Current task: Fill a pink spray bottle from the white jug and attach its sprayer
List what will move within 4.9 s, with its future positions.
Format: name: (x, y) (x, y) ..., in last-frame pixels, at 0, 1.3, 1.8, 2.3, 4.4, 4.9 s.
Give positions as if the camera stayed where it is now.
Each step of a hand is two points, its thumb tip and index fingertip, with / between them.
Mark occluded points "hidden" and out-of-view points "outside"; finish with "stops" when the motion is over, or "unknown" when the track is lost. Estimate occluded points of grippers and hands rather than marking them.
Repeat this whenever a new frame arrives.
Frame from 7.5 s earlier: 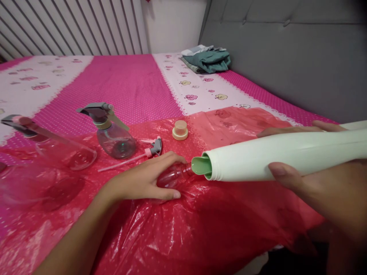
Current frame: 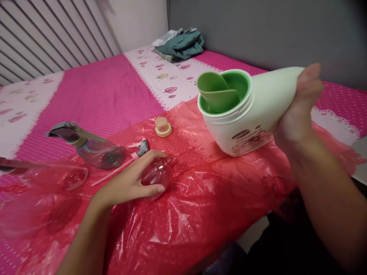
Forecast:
clear pink bottle without sprayer: (157, 175) (157, 175) (157, 175) (157, 175) (145, 194) (144, 193)
left hand: (165, 187)/(165, 157) (164, 188)/(166, 158) (164, 187)/(166, 159) (165, 189)/(166, 160) (149, 217)/(159, 181) (148, 212)/(157, 181)
right hand: (334, 46)/(266, 87) (312, 57)/(261, 92) (306, 62)/(258, 94) (305, 64)/(259, 97) unknown

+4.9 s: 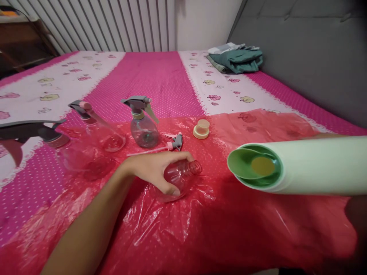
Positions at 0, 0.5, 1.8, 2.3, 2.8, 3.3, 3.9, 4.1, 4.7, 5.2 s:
white jug with green spout: hidden (308, 163) (297, 162) (299, 163) (299, 162) (298, 162) (298, 162) (299, 162) (298, 163) (294, 160)

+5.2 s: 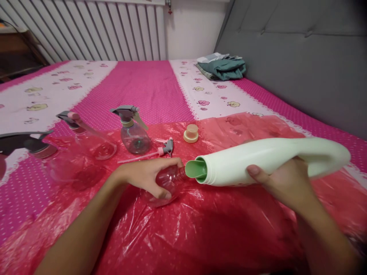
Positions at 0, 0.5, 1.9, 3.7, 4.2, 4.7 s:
white jug with green spout: (270, 160) hidden (286, 163) hidden hidden (285, 148)
clear pink bottle without sprayer: (165, 184) (158, 184) (151, 181) (165, 184) (188, 192) (185, 191)
left hand: (169, 200)/(181, 178) (159, 200)/(177, 166) (162, 183)/(145, 163) (180, 193)/(160, 172) (199, 197)/(183, 173) (196, 198)/(182, 174)

